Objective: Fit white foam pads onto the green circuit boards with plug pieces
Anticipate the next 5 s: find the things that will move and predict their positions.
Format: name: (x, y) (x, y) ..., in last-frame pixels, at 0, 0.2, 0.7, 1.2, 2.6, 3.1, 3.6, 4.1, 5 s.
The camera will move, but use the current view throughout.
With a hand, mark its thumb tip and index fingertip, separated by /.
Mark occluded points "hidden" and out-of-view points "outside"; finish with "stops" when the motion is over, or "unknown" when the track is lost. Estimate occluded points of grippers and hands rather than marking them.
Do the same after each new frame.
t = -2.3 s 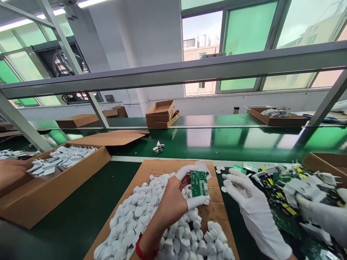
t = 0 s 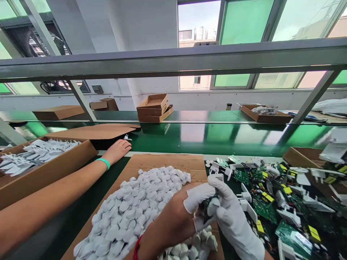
green circuit board with white plug: (210, 206) (209, 204) (211, 205) (214, 211) hidden (172, 168) (177, 170) (178, 172) (196, 189)
round white foam pad: (213, 207) (214, 207) (215, 210) (217, 212) hidden (174, 167) (178, 169) hidden hidden
round white foam pad: hidden hidden hidden hidden hidden hidden (194, 192) (209, 179) (214, 180)
left hand: (212, 215)/(222, 192) (210, 215)/(220, 193) (216, 224)/(219, 197) (217, 226)/(224, 197) (206, 191)/(213, 192) (167, 161)/(177, 157) (172, 163)/(180, 158) (188, 178)/(182, 163) (194, 199)/(198, 174)
right hand: (217, 210)/(205, 182) (213, 203)/(208, 169) (220, 205)/(235, 177) (225, 198)/(230, 172) (202, 200)/(192, 183) (196, 197)/(192, 184) (201, 197)/(191, 197) (204, 184)/(203, 178) (212, 185)/(213, 170)

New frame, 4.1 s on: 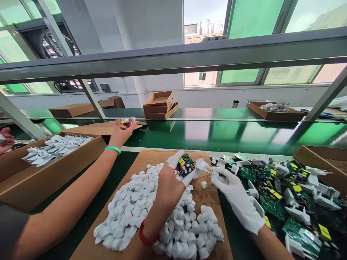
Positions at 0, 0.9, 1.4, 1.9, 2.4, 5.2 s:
green circuit board with white plug: (186, 165) (203, 183) (208, 188) (221, 212) (217, 222) (213, 192)
round white foam pad: (215, 174) (221, 174) (215, 182) (230, 208) (230, 223) (220, 191)
left hand: (195, 172)/(189, 158) (201, 192)/(204, 169) (214, 200)/(212, 174) (227, 247)/(220, 172) outside/(239, 217) (227, 228)/(207, 158)
right hand: (210, 179)/(209, 173) (219, 179)/(220, 165) (215, 183)/(208, 171) (238, 203)/(221, 193) (237, 221)/(219, 216) (225, 178)/(213, 174)

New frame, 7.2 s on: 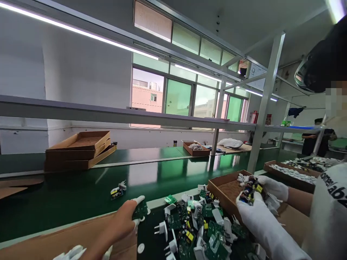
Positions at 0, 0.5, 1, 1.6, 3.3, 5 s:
green circuit board with white plug: (140, 210) (125, 231) outside outside outside outside
right hand: (249, 188)/(242, 207) (221, 193)/(214, 197) (143, 248)/(136, 243) outside outside outside

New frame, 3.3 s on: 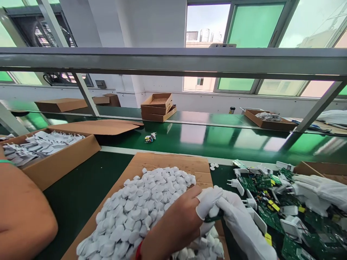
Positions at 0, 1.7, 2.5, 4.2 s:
green circuit board with white plug: (214, 214) (208, 203) (211, 192) (183, 174)
round white foam pad: hidden (208, 202) hidden (185, 172)
left hand: (209, 214)/(211, 216) (199, 206)/(215, 188) (206, 191)/(208, 184) (180, 168)/(187, 167)
right hand: (211, 194)/(211, 213) (214, 194)/(202, 188) (217, 206)/(208, 201) (201, 244)/(196, 243)

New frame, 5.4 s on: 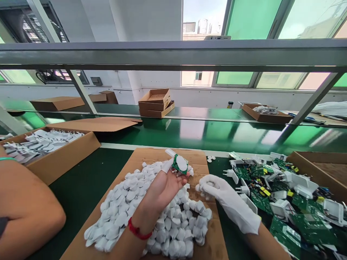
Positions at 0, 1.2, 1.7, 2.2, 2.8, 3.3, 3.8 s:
green circuit board with white plug: (180, 165) (187, 173) (195, 179) (211, 205) (214, 218) stops
round white foam pad: (199, 188) (213, 172) (221, 178) (223, 197) (229, 213) (230, 224) (226, 221)
left hand: (177, 160)/(183, 157) (195, 182)/(196, 169) (195, 188)/(197, 166) (209, 222)/(215, 174) outside/(221, 183) outside/(216, 179) outside/(224, 187)
right hand: (200, 185)/(201, 187) (217, 173)/(217, 168) (224, 171)/(221, 164) (230, 200)/(221, 189) (243, 226)/(216, 198) (239, 242)/(211, 207) (245, 236)/(215, 205)

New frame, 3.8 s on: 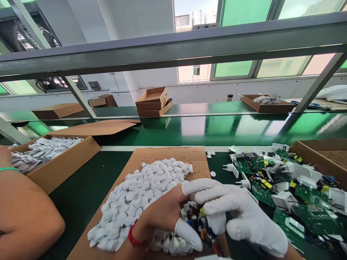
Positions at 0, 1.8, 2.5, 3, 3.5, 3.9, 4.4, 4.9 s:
green circuit board with white plug: (202, 222) (198, 187) (167, 137) (160, 140) stops
green circuit board with white plug: hidden hidden hidden (239, 150) (218, 152) (187, 139) (185, 168) (176, 161)
round white foam pad: (217, 222) (211, 187) hidden hidden hidden hidden hidden hidden
left hand: outside/(219, 184) (212, 207)/(211, 174) (194, 138)/(190, 134) (243, 153)/(240, 149) (221, 152)/(219, 148) (199, 142)/(191, 135) (198, 180)/(188, 154) (182, 168)/(176, 149)
right hand: (236, 237)/(205, 206) (222, 177)/(206, 174) (187, 205)/(189, 199) outside/(339, 219) (207, 186)/(207, 178) (194, 213)/(201, 206) (197, 195)/(194, 197) (199, 187)/(197, 186)

